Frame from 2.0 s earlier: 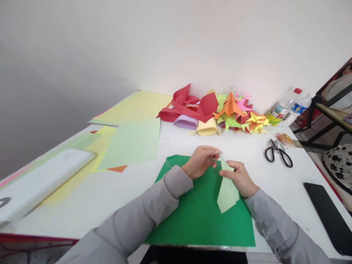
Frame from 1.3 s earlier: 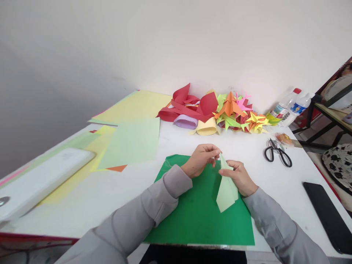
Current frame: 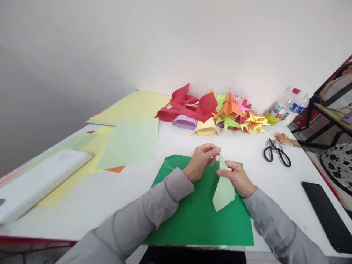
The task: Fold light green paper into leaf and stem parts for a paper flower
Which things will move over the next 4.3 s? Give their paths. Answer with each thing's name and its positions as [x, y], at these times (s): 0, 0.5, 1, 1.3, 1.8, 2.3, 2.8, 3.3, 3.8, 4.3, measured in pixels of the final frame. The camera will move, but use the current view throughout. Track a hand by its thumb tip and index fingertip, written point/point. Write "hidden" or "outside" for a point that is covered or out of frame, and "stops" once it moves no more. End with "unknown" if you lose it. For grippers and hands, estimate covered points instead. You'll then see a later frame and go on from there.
left hand: [222, 148]/[219, 154] [227, 156]/[221, 160] [229, 161]/[217, 167] [229, 159]/[218, 168] [227, 155]/[217, 164] [224, 151]/[216, 160] [223, 148]/[215, 158] [227, 155]/[216, 165] [225, 154]/[215, 161] [219, 144]/[220, 156]
right hand: [217, 172]/[219, 172] [217, 171]/[218, 171] [218, 169]/[214, 170] [219, 167]/[219, 173] [219, 169]/[227, 176] [219, 170]/[225, 177] [218, 169]/[224, 176] [218, 168]/[220, 175] [218, 169]/[223, 177] [218, 170]/[224, 177]

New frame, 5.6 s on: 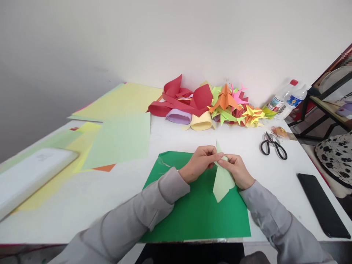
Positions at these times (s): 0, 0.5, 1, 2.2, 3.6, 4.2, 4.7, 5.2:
folded light green paper: [223, 177] [220, 170] [222, 171] [220, 163] [221, 168] [220, 157] [218, 154] [221, 195]
left hand: [227, 154]/[212, 162] [223, 151]/[212, 157] [224, 154]/[215, 159] [224, 154]/[218, 155] [224, 154]/[217, 159] [217, 145]/[212, 150] [214, 141]/[205, 149] [231, 180]/[218, 178]
right hand: [217, 160]/[218, 167] [216, 165]/[221, 169] [217, 163]/[217, 167] [219, 159]/[220, 159] [217, 165]/[221, 167] [218, 164]/[220, 163] [219, 163]/[222, 163] [219, 166]/[230, 175]

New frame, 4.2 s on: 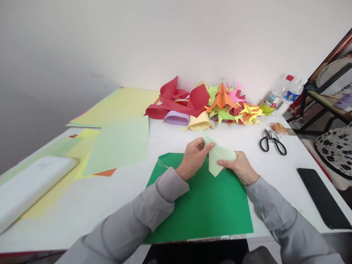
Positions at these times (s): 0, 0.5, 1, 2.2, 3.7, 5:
folded light green paper: [219, 155] [217, 153] [221, 193] [215, 197] [211, 198] [214, 195]
left hand: [216, 145]/[211, 149] [212, 141]/[203, 148] [231, 178]/[218, 177] [232, 176]/[214, 181] [232, 174]/[212, 178] [233, 176]/[213, 178]
right hand: [217, 163]/[219, 161] [219, 161]/[221, 162] [218, 165]/[230, 173] [220, 160]/[230, 176] [229, 150]/[235, 174] [225, 150]/[235, 174]

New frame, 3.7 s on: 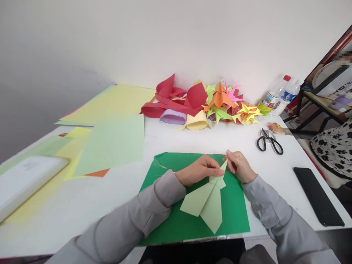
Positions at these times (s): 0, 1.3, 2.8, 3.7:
folded light green paper: [208, 198] [211, 195] [210, 197] [212, 190]

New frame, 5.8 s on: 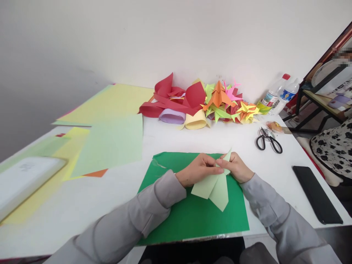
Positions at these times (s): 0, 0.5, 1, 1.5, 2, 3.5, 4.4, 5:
folded light green paper: [216, 183] [219, 180] [216, 182] [218, 179] [218, 179] [219, 176] [226, 161] [227, 155]
left hand: [226, 171]/[209, 174] [228, 174]/[211, 176] [226, 170]/[218, 175] [227, 174]/[221, 173] [227, 172]/[220, 173] [226, 171]/[225, 172] [228, 174]/[218, 179] [212, 148]/[203, 158]
right hand: [216, 162]/[220, 171] [221, 156]/[226, 168] [216, 161]/[222, 170] [217, 159]/[221, 169] [217, 158]/[220, 168] [216, 161]/[216, 166] [230, 145]/[230, 150] [229, 145]/[230, 148]

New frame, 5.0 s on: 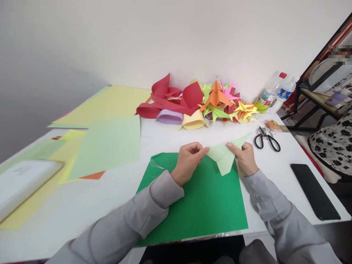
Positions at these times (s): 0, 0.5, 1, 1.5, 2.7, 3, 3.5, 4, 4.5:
folded light green paper: [225, 154] [227, 161] [220, 154] [216, 149] [213, 148] [214, 148] [212, 148] [219, 161] [221, 163]
left hand: [210, 148]/[201, 157] [231, 176]/[223, 157] [220, 160]/[220, 158] [214, 149]/[214, 148] [219, 155]/[220, 150] [219, 155]/[221, 152] [219, 154]/[219, 150] [219, 152]/[218, 156] [219, 151]/[221, 155]
right hand: [227, 145]/[228, 147] [227, 155]/[230, 163] [222, 157]/[225, 164] [221, 154]/[217, 154] [219, 154]/[216, 153] [220, 155]/[215, 153] [218, 154]/[216, 156] [215, 155]/[218, 159] [216, 156]/[217, 162]

